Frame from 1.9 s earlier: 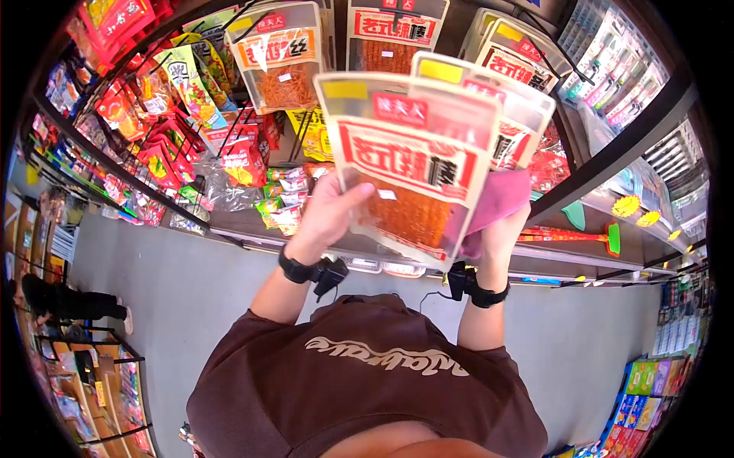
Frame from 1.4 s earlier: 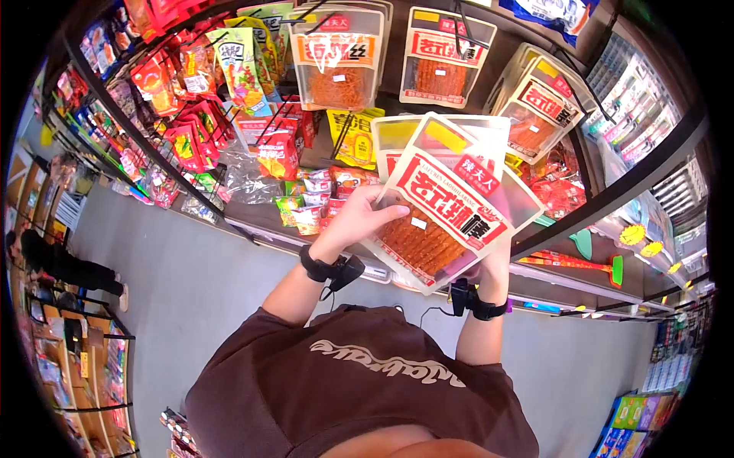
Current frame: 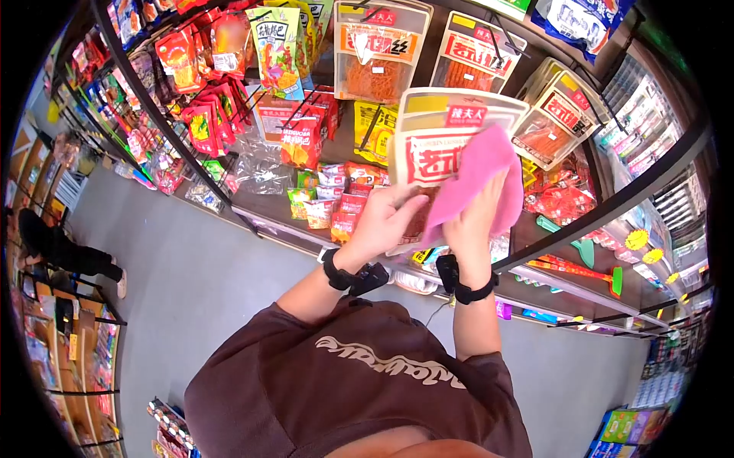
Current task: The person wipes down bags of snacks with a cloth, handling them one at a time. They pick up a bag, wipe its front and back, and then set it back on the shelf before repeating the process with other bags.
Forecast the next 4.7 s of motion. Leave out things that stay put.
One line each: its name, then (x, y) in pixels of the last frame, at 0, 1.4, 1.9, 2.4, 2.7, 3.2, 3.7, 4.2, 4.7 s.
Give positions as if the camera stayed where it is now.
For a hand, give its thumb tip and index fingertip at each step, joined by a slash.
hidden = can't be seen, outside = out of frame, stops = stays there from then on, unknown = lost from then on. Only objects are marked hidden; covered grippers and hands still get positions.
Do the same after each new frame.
pink cloth: (479, 183) (447, 190) (459, 203) (496, 186) (495, 216) (527, 230) (522, 231) (519, 233) (525, 218)
stack of spicy strip snack bags: (447, 160) (456, 135) (439, 151) (465, 163) (479, 161) (509, 176) (515, 181) (528, 173) (546, 157)
left hand: (424, 203)/(430, 186) (417, 179)/(422, 154) (414, 171)/(425, 162) (440, 206)/(448, 189) (448, 174)/(451, 155) (478, 182)/(479, 167) (493, 194)/(494, 174) (508, 191)/(483, 144) (483, 134)/(465, 106)
right hand: (448, 183)/(468, 151) (421, 191)/(429, 154) (453, 195)/(472, 175) (474, 174)/(494, 141) (513, 189)/(517, 176) (542, 208)/(552, 197) (538, 206)/(543, 195) (526, 212)/(534, 199) (541, 199)/(554, 189)

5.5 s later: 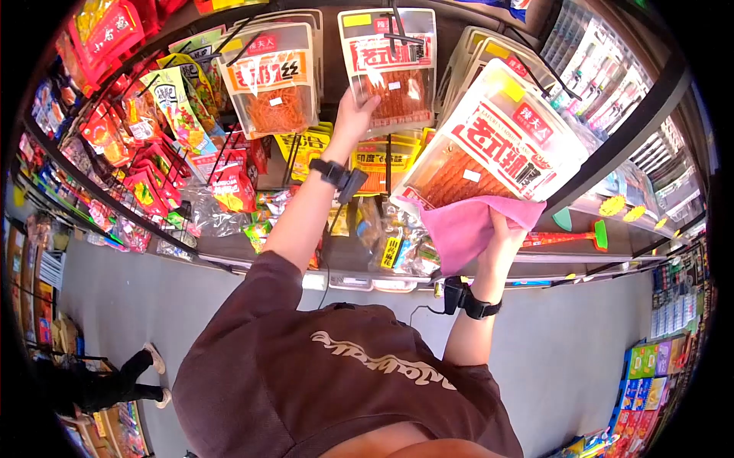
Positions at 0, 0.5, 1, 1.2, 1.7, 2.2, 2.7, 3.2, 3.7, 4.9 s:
pink cloth: (473, 227) (485, 225) (483, 215) (481, 211) (479, 202) (462, 216) (457, 207) (411, 195) (400, 205) (341, 218)
stack of spicy strip snack bags: (495, 149) (513, 150) (423, 170) (422, 176) (387, 160) (388, 164) (377, 154) (371, 153) (363, 146) (330, 158)
spicy strip snack bag: (391, 69) (377, 116) (437, 188) (427, 178) hidden hidden hidden hidden hidden hidden
left hand: (378, 92)/(370, 81) (341, 150)/(340, 127) (386, 209)/(391, 196) (382, 197)/(386, 188) (356, 169)/(367, 160) (368, 183)/(376, 169) (377, 186)/(379, 173) (374, 200)/(369, 170) (351, 192)/(366, 185) (322, 198)/(327, 183)
right hand: (499, 198)/(514, 185) (512, 196)/(530, 187) (458, 208)/(456, 198) (458, 192)/(460, 180) (494, 190)/(497, 178) (465, 182)/(455, 165) (430, 210)/(459, 162) (404, 206)/(415, 161) (379, 234)/(377, 208) (348, 207)/(377, 167)

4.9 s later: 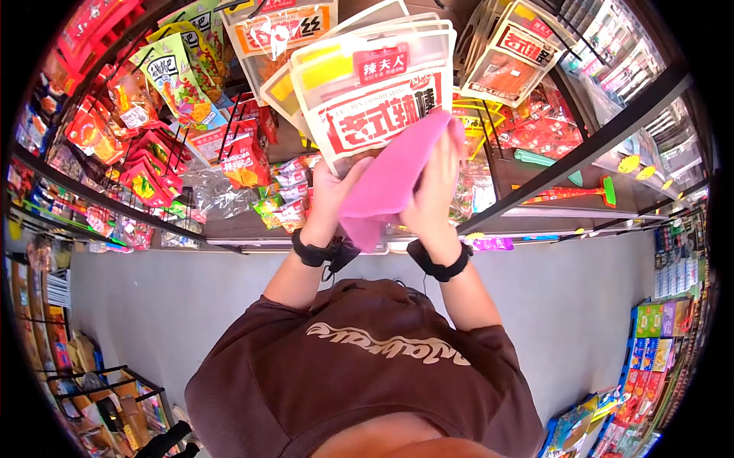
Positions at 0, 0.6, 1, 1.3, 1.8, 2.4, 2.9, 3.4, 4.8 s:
pink cloth: (396, 177) (475, 177) (487, 198) (502, 200) (506, 179) (486, 182) (438, 177) (432, 175) (467, 180)
stack of spicy strip snack bags: (373, 114) (430, 133) (439, 132) (471, 153) (453, 138) (458, 122) (444, 99) (451, 99) (480, 106)
spicy strip snack bag: hidden hidden hidden hidden hidden hidden (349, 45) (381, 32) (405, 57)
left hand: (367, 159)/(370, 142) (417, 165)/(417, 147) (432, 158)/(425, 137) (453, 179)/(451, 164) (458, 176)/(456, 157) (453, 161)/(453, 140) (411, 123)/(407, 91) (416, 113)/(418, 79) (387, 83)/(392, 51)
right hand: (402, 165)/(432, 122) (485, 143)/(494, 127) (501, 173)/(501, 166) (521, 165)/(519, 156) (485, 186)/(491, 157) (495, 151)/(498, 131) (452, 151)/(473, 129) (446, 152)/(474, 136) (485, 154)/(498, 135)

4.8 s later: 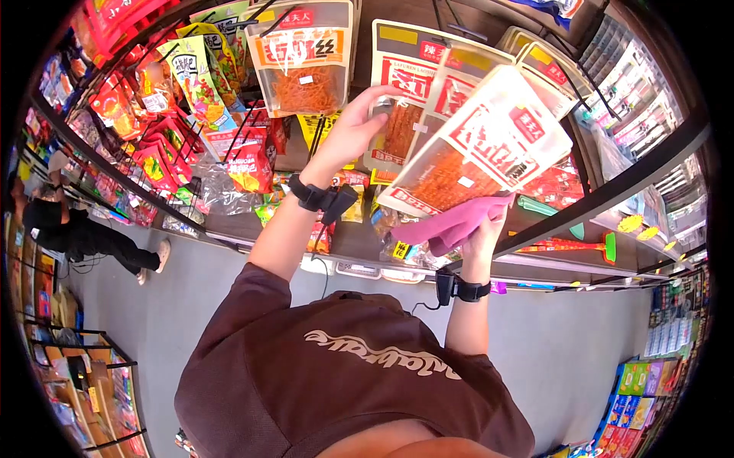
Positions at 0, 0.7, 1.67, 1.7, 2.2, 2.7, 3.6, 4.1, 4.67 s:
pink cloth: (456, 222) (463, 231) (457, 224) (456, 224) (463, 224) (493, 177) (440, 225) (450, 212) (475, 158)
stack of spicy strip snack bags: (482, 149) (494, 159) (470, 150) (470, 150) (426, 146) (396, 177) (402, 174) (406, 166) (406, 136)
spicy strip snack bag: (407, 92) (420, 51) (431, 12) stops
spicy strip snack bag: hidden hidden (475, 60) (474, 57) (427, 48) (404, 97) (442, 97) (437, 86) (434, 50)
left hand: (388, 116)/(398, 83) (408, 65)/(388, 30) (428, 186)/(404, 126) (426, 188)/(399, 129) (392, 182)/(392, 161) (360, 194)/(366, 178) (360, 195)/(369, 176) (367, 193)/(372, 173) (377, 160)/(377, 139)
right hand: (478, 199)/(496, 180) (489, 209)/(503, 185) (472, 200)/(507, 179) (471, 198)/(509, 178) (494, 198)/(498, 181) (491, 166)/(495, 151) (475, 154)/(473, 148) (479, 146)/(481, 136) (497, 136)/(489, 129)

